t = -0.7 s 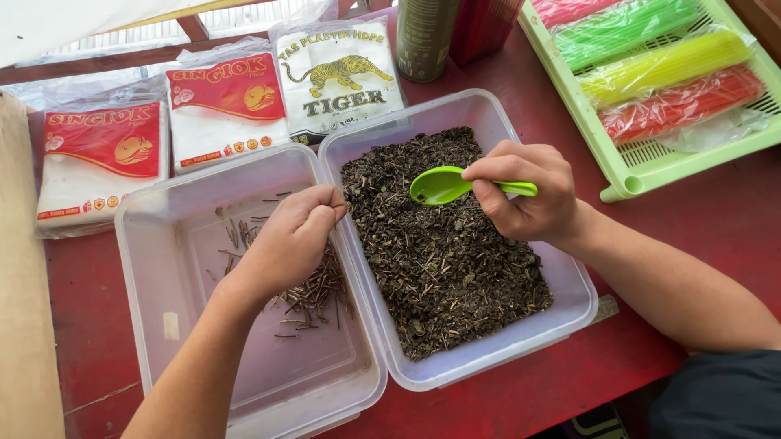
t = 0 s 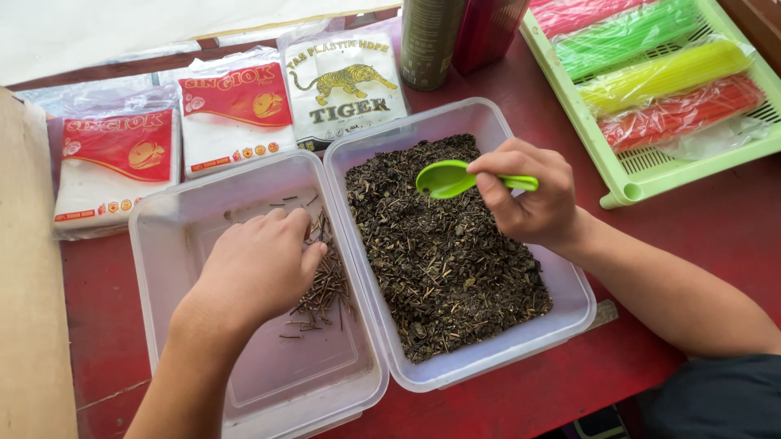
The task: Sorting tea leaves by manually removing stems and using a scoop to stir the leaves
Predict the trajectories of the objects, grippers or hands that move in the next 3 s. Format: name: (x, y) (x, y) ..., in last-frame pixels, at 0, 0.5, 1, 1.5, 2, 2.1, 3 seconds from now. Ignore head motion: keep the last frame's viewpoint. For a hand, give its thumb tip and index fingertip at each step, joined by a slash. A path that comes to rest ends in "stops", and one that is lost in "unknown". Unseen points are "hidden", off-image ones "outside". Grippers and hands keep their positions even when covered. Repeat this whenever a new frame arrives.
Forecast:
green plastic scoop: (470, 180) (449, 182) (463, 175) (439, 167) (474, 148) (463, 161) (465, 159)
left hand: (316, 246)/(299, 248) (363, 220)/(361, 220) (376, 241)/(364, 240) (376, 229)/(370, 232) (377, 229)/(364, 233) (377, 229)/(362, 233) (377, 225)/(359, 238)
right hand: (480, 168)/(466, 172) (455, 175)/(447, 176) (468, 164)/(460, 165) (450, 169)/(434, 160) (479, 147)/(472, 139) (463, 162)/(460, 158) (464, 171)/(485, 176)

